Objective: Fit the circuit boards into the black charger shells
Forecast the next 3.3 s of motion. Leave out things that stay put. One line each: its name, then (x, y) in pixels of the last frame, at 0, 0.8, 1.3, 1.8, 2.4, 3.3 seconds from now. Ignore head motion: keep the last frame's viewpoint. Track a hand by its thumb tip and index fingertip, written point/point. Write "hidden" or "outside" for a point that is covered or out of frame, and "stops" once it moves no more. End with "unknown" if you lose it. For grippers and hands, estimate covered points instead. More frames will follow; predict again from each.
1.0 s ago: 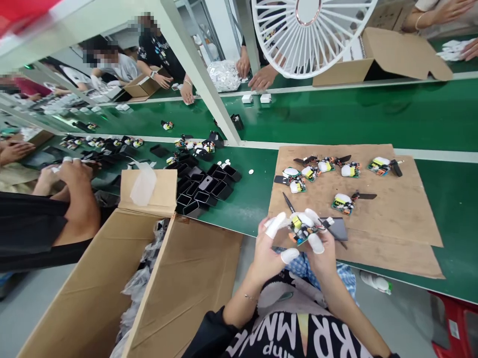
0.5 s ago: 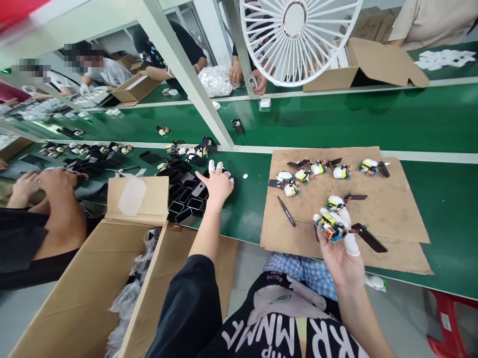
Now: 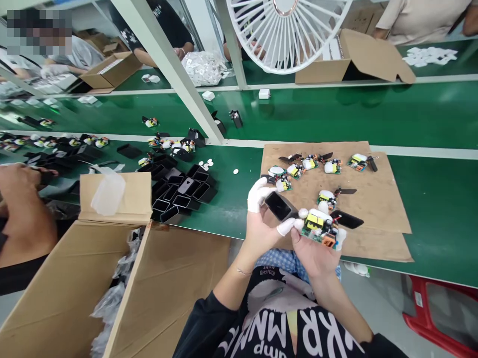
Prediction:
circuit board with black plug cap: (321, 227) (328, 232) (320, 233) (323, 240) (323, 231) (322, 222)
black charger shell: (278, 206) (275, 219) (281, 227) (291, 245) (289, 251) (263, 232)
left hand: (296, 222)/(274, 195) (291, 238)/(269, 205) (294, 248)/(279, 209) (300, 274)/(298, 227) (302, 281)/(300, 220) (262, 230)/(271, 215)
right hand: (339, 225)/(314, 201) (347, 236)/(333, 207) (338, 240)/(328, 209) (335, 264)/(337, 216) unknown

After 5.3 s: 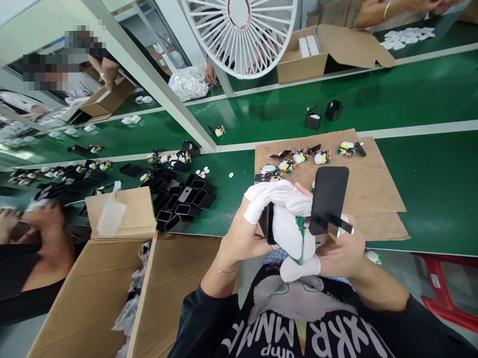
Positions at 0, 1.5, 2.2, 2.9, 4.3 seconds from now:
circuit board with black plug cap: (290, 231) (286, 221) (280, 216) (269, 215) hidden
black charger shell: (268, 223) (267, 218) (268, 215) (265, 214) (222, 216)
circuit board with black plug cap: (219, 131) (219, 131) (219, 131) (219, 131) (277, 115)
left hand: (294, 240)/(281, 191) (294, 239)/(275, 193) (292, 230)/(273, 189) (276, 232)/(257, 213) (230, 224)/(229, 212)
right hand: (271, 266)/(277, 233) (273, 247)/(273, 198) (267, 241)/(264, 206) (262, 221)/(261, 194) (275, 125)/(273, 114)

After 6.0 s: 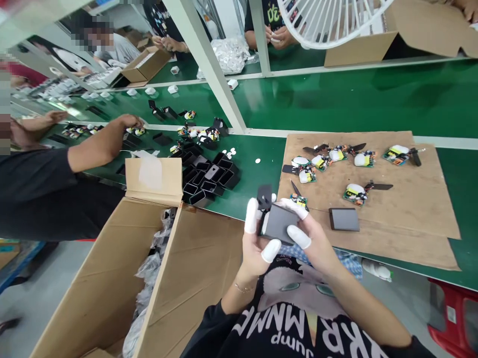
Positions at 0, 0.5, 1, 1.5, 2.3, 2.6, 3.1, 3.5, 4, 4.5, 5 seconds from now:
black charger shell: (279, 224) (281, 223) (274, 231) (247, 203) (246, 202) (248, 201) (251, 196) (240, 204) (238, 206) (246, 204) (246, 201)
left hand: (278, 239)/(252, 199) (285, 241)/(274, 208) (275, 232)/(275, 211) (251, 206)/(251, 196) (248, 204)/(251, 196) (253, 202)/(255, 193) (253, 207)/(254, 197) (252, 206)/(249, 209) (249, 206)/(254, 196) (253, 208)/(259, 202) (252, 206)/(256, 199)
right hand: (289, 226)/(281, 205) (286, 229)/(285, 212) (283, 240)/(286, 217) (306, 242)/(305, 218) (318, 245)/(315, 223) (315, 244)/(311, 224) (259, 190)/(258, 180) (245, 203)/(227, 199) (289, 167)/(272, 170) (367, 224)/(347, 218) (379, 234)/(360, 226)

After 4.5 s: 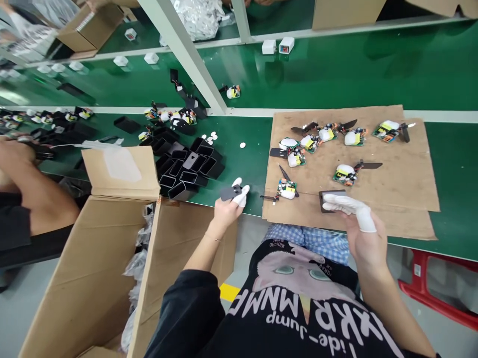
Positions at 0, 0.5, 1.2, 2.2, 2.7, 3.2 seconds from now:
circuit board with black plug cap: hidden hidden hidden (273, 184) (261, 120) (269, 99)
black charger shell: (232, 195) (233, 191) (286, 212) (275, 188) (260, 121) (264, 101)
right hand: (359, 208)/(339, 203) (372, 216)/(352, 209) (275, 230)/(292, 179) (290, 194)/(282, 173) unknown

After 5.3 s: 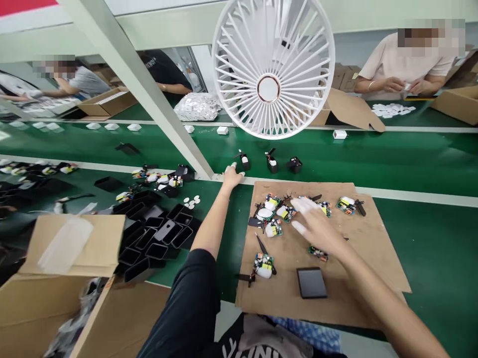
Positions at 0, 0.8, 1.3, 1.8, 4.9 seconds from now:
circuit board with black plug cap: hidden (288, 266) outside outside hidden
left hand: (246, 168)/(242, 162) (269, 275)/(278, 260) (264, 332)/(279, 319) (258, 327)/(270, 316) unknown
right hand: (295, 224)/(290, 205) (291, 265)/(275, 228) (294, 344)/(265, 295) unknown

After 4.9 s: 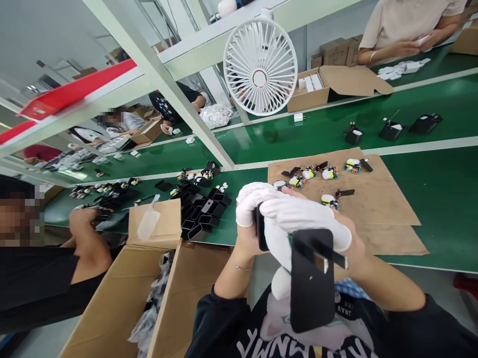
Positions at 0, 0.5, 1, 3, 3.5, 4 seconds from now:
circuit board with black plug cap: hidden (283, 244) (292, 234) (302, 220) (309, 223) (316, 228)
black charger shell: hidden hidden hidden (281, 219) (280, 221) (287, 228)

